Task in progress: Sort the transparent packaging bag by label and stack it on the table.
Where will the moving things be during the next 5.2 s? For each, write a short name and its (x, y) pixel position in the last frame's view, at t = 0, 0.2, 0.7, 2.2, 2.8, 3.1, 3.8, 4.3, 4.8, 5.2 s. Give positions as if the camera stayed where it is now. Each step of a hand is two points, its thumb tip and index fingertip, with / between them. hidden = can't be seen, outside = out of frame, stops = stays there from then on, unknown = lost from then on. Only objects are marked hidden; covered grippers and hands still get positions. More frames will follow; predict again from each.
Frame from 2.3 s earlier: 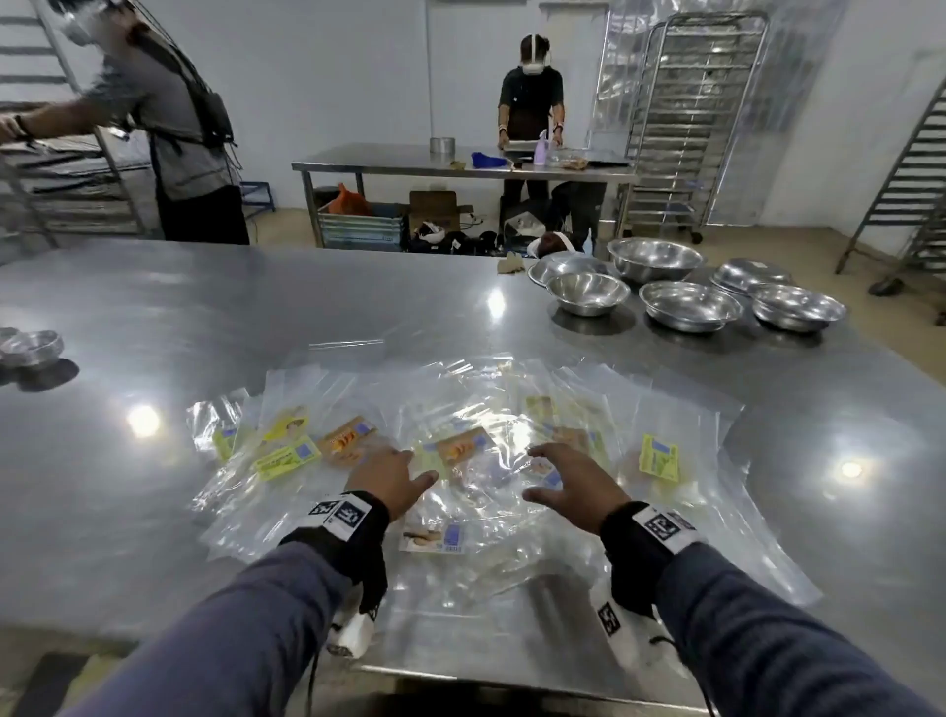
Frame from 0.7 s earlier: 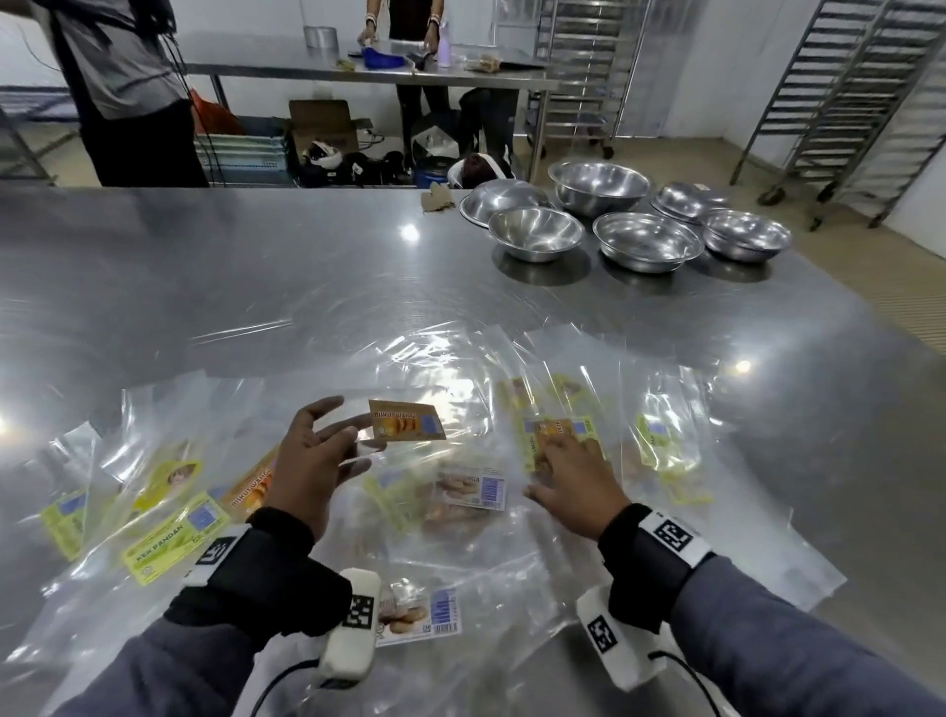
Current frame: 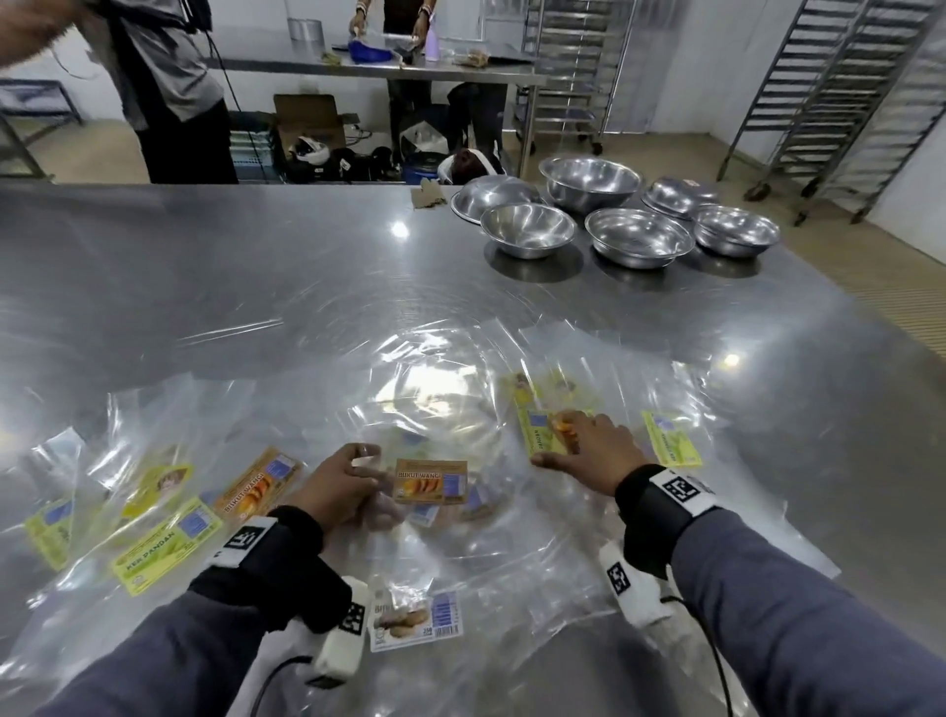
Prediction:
clear bag with orange label: (430, 480) (431, 480) (439, 484) (112, 529) (120, 526) (146, 502) (160, 475) (146, 489) stops
clear bag with orange label: (259, 485) (259, 485) (259, 485) (277, 441) (233, 452) (147, 500) (160, 470) (147, 483) stops
clear bags with orange labels: hidden hidden hidden (268, 523) (268, 523) (292, 507) (335, 478) (281, 487) (282, 497) (278, 486)
left hand: (369, 490)/(383, 456) (368, 490)/(380, 457) (393, 453)/(404, 462) (51, 586)/(58, 544) (69, 534)/(89, 526) (123, 560)/(103, 521) (132, 540)/(110, 502) (117, 551)/(95, 516) (121, 551)/(102, 512) (121, 552)/(103, 514)
right hand: (532, 464)/(557, 418) (561, 453)/(566, 425) (484, 524)/(458, 458) (294, 437)/(312, 403) (253, 456)/(257, 460) (240, 499)/(278, 480) (360, 486)/(395, 432) (301, 508)/(327, 438) (311, 520)/(369, 451) (333, 501)/(326, 489)

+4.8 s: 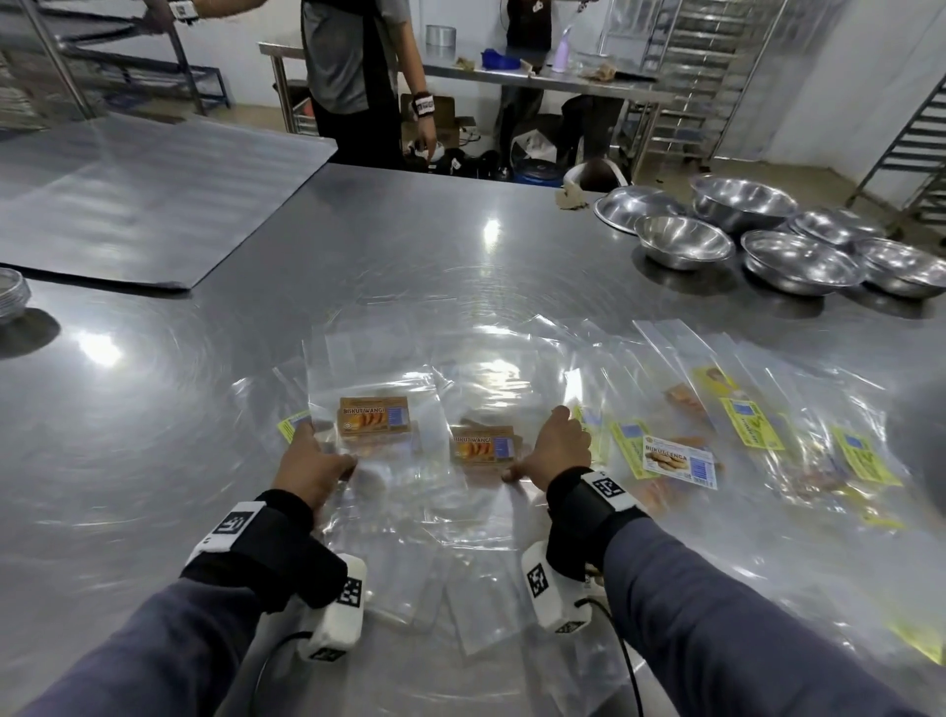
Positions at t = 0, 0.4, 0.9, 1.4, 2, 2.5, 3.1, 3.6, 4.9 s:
clear bag with orange label: (372, 418) (373, 418) (374, 418) (383, 414) (438, 429) (479, 414) (626, 362) outside outside
clear bag with orange label: (372, 414) (373, 412) (374, 412) (383, 411) (438, 426) (480, 412) (627, 331) outside outside
clear bags with orange labels: (482, 445) (489, 434) (478, 435) (518, 426) (586, 346) (480, 412) (636, 299) outside outside
left hand: (350, 464)/(333, 429) (351, 464)/(336, 430) (351, 468)/(334, 434) (358, 457)/(344, 423) (402, 468)/(395, 418) (409, 406)/(409, 402) (586, 339)/(582, 285) outside outside
right hand: (504, 471)/(554, 420) (526, 458)/(530, 444) (505, 461)/(513, 451) (527, 445)/(550, 437) (616, 326)/(599, 301) (496, 455)/(507, 431) (668, 316)/(653, 322) outside outside

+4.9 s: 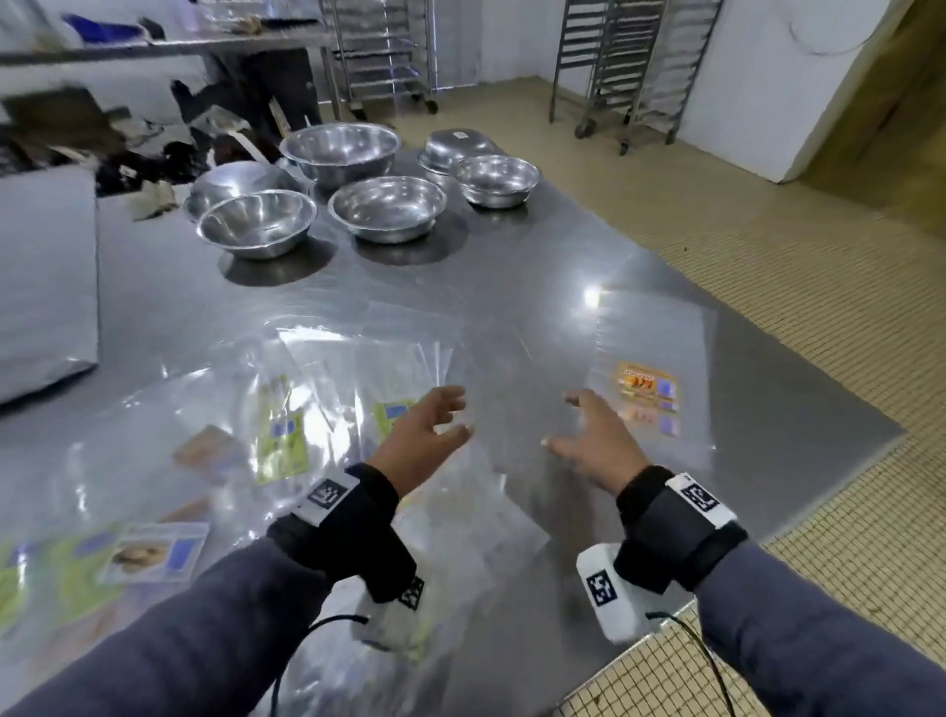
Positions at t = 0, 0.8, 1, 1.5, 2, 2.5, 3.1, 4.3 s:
clear bag with lime-green label: hidden hidden (243, 443) (162, 486) (182, 478) (202, 460) (216, 468) (3, 542)
clear bag with lime-green label: hidden hidden hidden (346, 417) (243, 470) (227, 457) (249, 469) (82, 531)
clear bag with lime-green label: hidden hidden hidden hidden hidden hidden (390, 395) (138, 493)
left hand: (469, 428)/(465, 392) (284, 418)/(303, 444) (235, 486)/(248, 449) (131, 543)/(152, 490) (198, 499)/(196, 469) (183, 492)/(173, 454) (210, 508)/(205, 461) (37, 574)/(7, 534)
right hand: (544, 443)/(562, 400) (317, 480)/(316, 434) (274, 480)/(310, 424) (356, 421)/(365, 404) (263, 453)/(277, 450) (353, 432)/(341, 424) (416, 382)/(408, 382) (205, 463)/(193, 452)

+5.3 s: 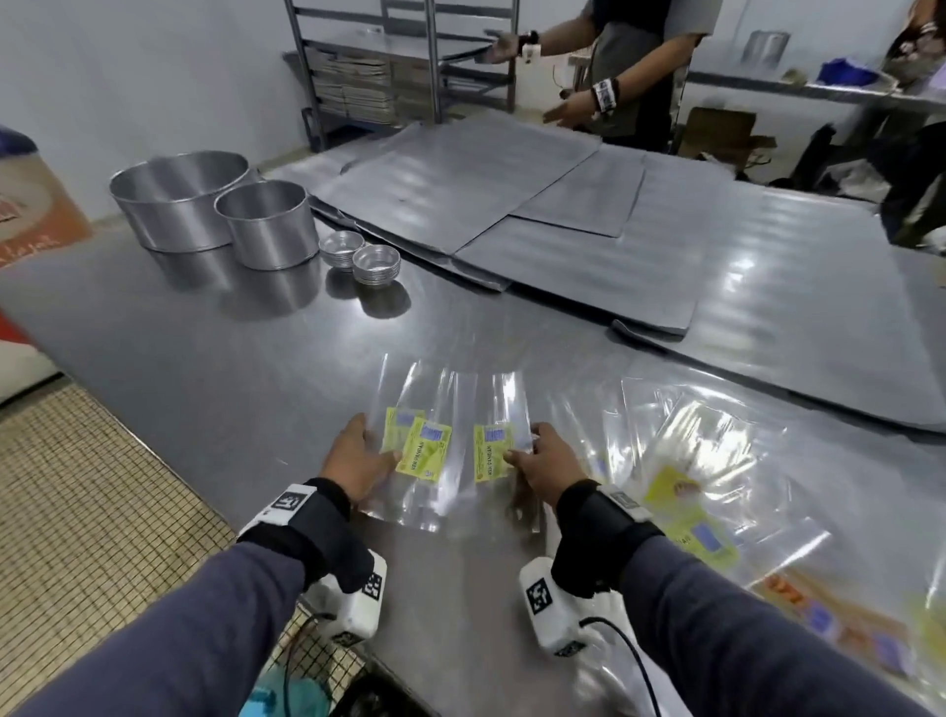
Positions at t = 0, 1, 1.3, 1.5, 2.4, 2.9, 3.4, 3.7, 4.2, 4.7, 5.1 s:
clear bag with lime-green label: hidden hidden (635, 481) (631, 476) (447, 448) (454, 453) stops
clear bag with lime-green label: (701, 540) hidden hidden hidden hidden (749, 577) (680, 523) (534, 453) (452, 446) (463, 456) (463, 456)
narrow clear bag with yellow cartoon label: hidden hidden hidden hidden hidden hidden hidden hidden hidden (707, 497) (644, 451)
left hand: (398, 454)/(374, 428) (615, 502)/(583, 448) (611, 473)/(600, 467) (616, 464)/(602, 462) (450, 446)/(437, 421) (689, 533)/(653, 493) (637, 490)/(643, 491) (491, 439)/(515, 416) (486, 453)/(468, 432) (676, 535)/(649, 485) (613, 485)/(609, 467)
right hand: (506, 455)/(520, 439) (673, 551)/(666, 488) (674, 551)/(667, 489) (674, 551)/(667, 487) (676, 555)/(676, 474) (766, 624)/(787, 551) (765, 614)/(804, 561) (682, 570)/(717, 504) (663, 573)/(693, 510) (791, 619)/(824, 566) (764, 584)/(748, 526)

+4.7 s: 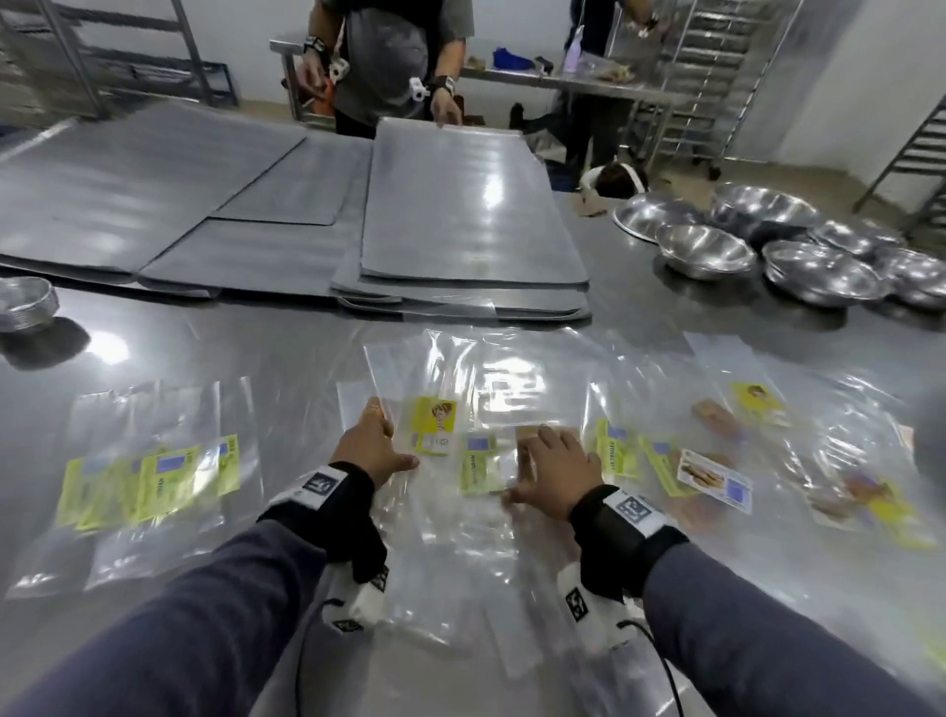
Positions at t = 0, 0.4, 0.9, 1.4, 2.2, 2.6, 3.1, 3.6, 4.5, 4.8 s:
narrow clear bag with yellow cartoon label: (433, 423) (362, 404) (362, 425) (355, 428) (104, 388) outside outside outside hidden hidden
narrow clear bag with yellow cartoon label: hidden (431, 418) (432, 417) (442, 405) (176, 347) outside outside outside hidden hidden
left hand: (416, 464)/(388, 432) (349, 445)/(333, 430) (341, 463)/(334, 453) (340, 472)/(325, 459) (108, 448)/(97, 418) outside outside outside (486, 463)/(472, 456) (508, 453)/(483, 442)
right hand: (500, 488)/(520, 439) (476, 471)/(462, 432) (445, 447)/(464, 414) (431, 467)/(477, 396) (191, 378)/(201, 365) outside outside/(19, 441) outside/(25, 441) (541, 498)/(560, 446) (539, 498)/(554, 444)

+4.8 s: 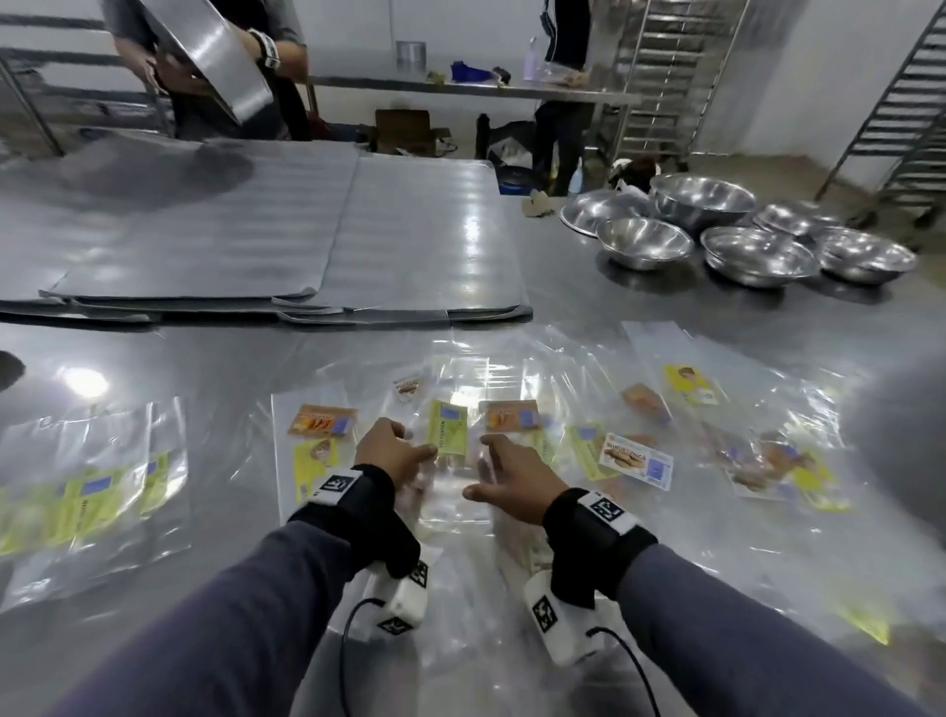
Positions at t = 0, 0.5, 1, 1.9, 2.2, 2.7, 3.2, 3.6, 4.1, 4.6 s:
clear bag with lime-green label: (448, 429) (413, 400) (459, 397) (442, 369) (483, 418) (475, 423) (487, 416) (471, 422) (467, 419) (294, 414)
clear bag with lime-green label: hidden hidden hidden hidden (544, 447) (552, 447) (519, 426) (475, 425) (471, 422) (307, 417)
clear bag with lime-green label: hidden hidden hidden hidden hidden hidden hidden (521, 419) (582, 392) (364, 398)
left hand: (433, 449)/(411, 441) (396, 422)/(396, 394) (446, 424)/(449, 392) (428, 402)/(425, 368) (467, 449)/(469, 416) (453, 456)/(457, 420) (505, 426)/(475, 414) (458, 451)/(456, 422) (455, 444)/(447, 412) (290, 436)/(261, 409)
right hand: (461, 490)/(481, 437) (520, 466)/(549, 438) (551, 472)/(564, 450) (522, 470)/(526, 439) (586, 450)/(605, 427) (565, 440)/(566, 438) (536, 405)/(541, 408) (537, 420)/(539, 418) (594, 376)/(602, 368) (364, 371)/(371, 341)

